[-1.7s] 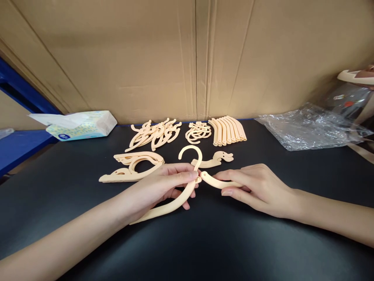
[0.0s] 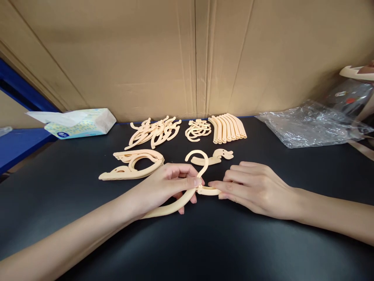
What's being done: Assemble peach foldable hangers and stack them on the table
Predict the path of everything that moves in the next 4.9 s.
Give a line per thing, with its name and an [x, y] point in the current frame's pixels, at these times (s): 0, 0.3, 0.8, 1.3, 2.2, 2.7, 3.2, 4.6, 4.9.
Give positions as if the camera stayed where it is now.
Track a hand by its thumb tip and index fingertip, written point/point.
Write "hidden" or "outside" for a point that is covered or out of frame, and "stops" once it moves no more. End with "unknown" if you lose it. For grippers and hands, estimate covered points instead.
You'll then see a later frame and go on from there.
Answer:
peach foldable hanger with hook: [192, 191] [192, 191] [192, 191] [194, 187] [202, 186] [203, 187] [204, 193] [218, 188] [218, 186]
curved peach hanger arm: [220, 190] [220, 191] [221, 193] [221, 189] [223, 171] [217, 168] [216, 167] hidden hidden
left hand: [209, 185]/[201, 192] [207, 179]/[198, 189] [208, 181]/[195, 190] [207, 177]/[198, 191] [214, 193]/[201, 203] [214, 197]/[200, 204] [216, 206]/[199, 208] [206, 201]/[209, 198] [207, 196]/[210, 177]
right hand: [221, 194]/[212, 186] [222, 196]/[212, 187] [223, 196]/[212, 189] [223, 192]/[214, 187] [222, 185]/[217, 178] [222, 189]/[210, 179] [223, 193]/[208, 183] [232, 174]/[223, 182] [233, 174]/[225, 180]

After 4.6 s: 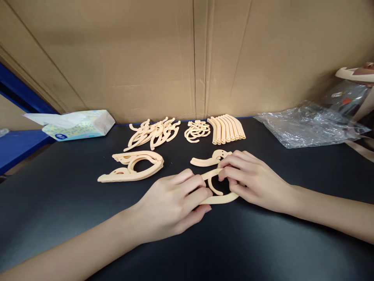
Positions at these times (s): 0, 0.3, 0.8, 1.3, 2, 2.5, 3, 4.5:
peach foldable hanger with hook: [217, 189] [217, 187] [218, 187] [219, 189] [219, 189] [219, 189] [219, 189] [219, 181]
peach hanger end clip: [210, 162] [210, 162] [210, 162] [210, 165] [210, 167] [207, 171] [214, 192] [193, 189]
left hand: [206, 202]/[209, 199] [207, 197]/[210, 178] [203, 186]/[205, 168] [195, 174]/[195, 171] [187, 165]/[191, 167] [188, 168]/[192, 168] [211, 198]/[207, 187] [197, 191]/[191, 200]
right hand: [232, 175]/[223, 182] [233, 175]/[225, 181] [235, 175]/[228, 181] [228, 162]/[225, 164] [227, 160]/[223, 156] [227, 170]/[223, 170] [227, 190]/[224, 190] [229, 192]/[227, 198]

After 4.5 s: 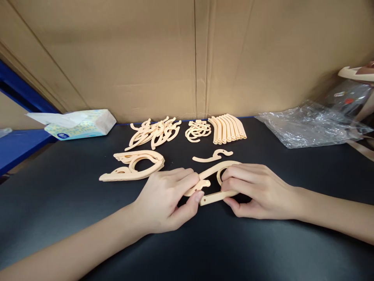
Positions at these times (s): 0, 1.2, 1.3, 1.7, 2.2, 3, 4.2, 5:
peach foldable hanger with hook: [220, 181] [216, 176] [216, 176] [217, 175] [219, 168] stops
left hand: [198, 191]/[191, 200] [192, 190]/[188, 197] [192, 190]/[188, 197] [192, 192]/[189, 197] [197, 192]/[188, 197] [207, 192]/[191, 195] [206, 191]/[192, 194] [203, 193]/[190, 194]
right hand: [229, 192]/[228, 198] [224, 190]/[219, 189] [224, 194]/[223, 191] [222, 193]/[224, 191] [223, 187]/[222, 184] [223, 184]/[217, 181] [223, 185]/[221, 184] [224, 186]/[223, 187]

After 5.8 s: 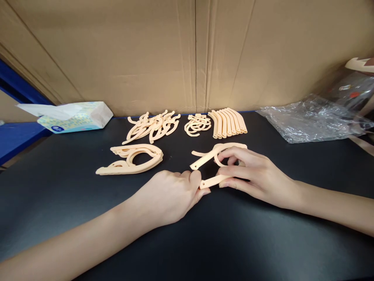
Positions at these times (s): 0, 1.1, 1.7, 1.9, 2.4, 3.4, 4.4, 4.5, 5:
peach foldable hanger with hook: [219, 165] [218, 166] [218, 166] [218, 168] [216, 171] [232, 180] [233, 168] [229, 168] [225, 171]
peach hanger end clip: hidden hidden hidden hidden hidden [178, 186] [213, 165] [216, 166] [213, 171]
left hand: [207, 187]/[190, 190] [205, 189]/[188, 191] [205, 190]/[188, 194] [206, 190]/[190, 194] [207, 194]/[192, 199] [191, 215]/[195, 219] [195, 189]/[209, 195] [199, 194]/[206, 201] [207, 201]/[212, 186]
right hand: [224, 181]/[222, 180] [224, 182]/[221, 183] [221, 182]/[221, 184] [223, 184]/[221, 184] [225, 176]/[215, 171] [227, 160]/[218, 164] [230, 150]/[220, 148] [230, 150]/[220, 146] [227, 154]/[216, 151]

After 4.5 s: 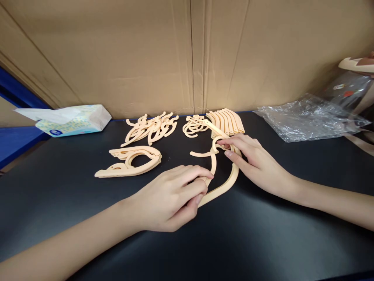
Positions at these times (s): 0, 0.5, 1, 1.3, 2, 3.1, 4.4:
peach foldable hanger with hook: [227, 168] [222, 172] [218, 168] [215, 170] [215, 172] [191, 181] [194, 177]
peach hanger end clip: [213, 166] [211, 172] [198, 178] [198, 172] [199, 162] hidden hidden
peach hanger end clip: [209, 154] [209, 154] [209, 154] [209, 154] [209, 154] [214, 152] [228, 161]
left hand: [197, 195]/[204, 201] [205, 201]/[210, 186] [202, 187]/[205, 175] [200, 181]/[202, 173] [194, 171]/[194, 161] [186, 167]/[195, 163] [193, 174]/[196, 171]
right hand: [227, 151]/[217, 147] [225, 155]/[214, 152] [223, 157]/[213, 155] [223, 161]/[214, 162] [223, 168]/[212, 168] [225, 160]/[215, 153] [222, 165]/[222, 161]

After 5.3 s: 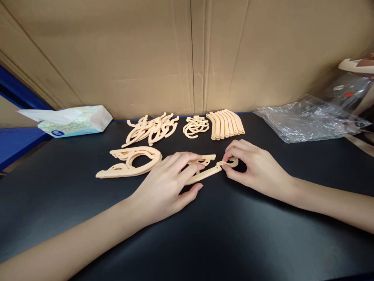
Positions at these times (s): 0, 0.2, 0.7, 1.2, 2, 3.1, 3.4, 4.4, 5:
peach hanger end clip: [231, 162] [232, 162] [231, 161] [228, 167] [230, 167] [227, 173] [227, 176] [236, 169] [217, 162]
left hand: [199, 182]/[204, 170] [198, 181]/[202, 182] [198, 182]/[198, 186] [202, 181]/[198, 185] [203, 179]/[201, 179] [204, 182]/[205, 181] [204, 181]/[202, 184] [197, 176]/[204, 170] [199, 175]/[205, 172]
right hand: [227, 163]/[228, 165] [226, 160]/[227, 167] [227, 163]/[229, 168] [220, 178]/[223, 176] [217, 173]/[231, 177] [218, 177]/[222, 178] [220, 177]/[228, 181] [232, 178]/[227, 184] [222, 168]/[213, 159]

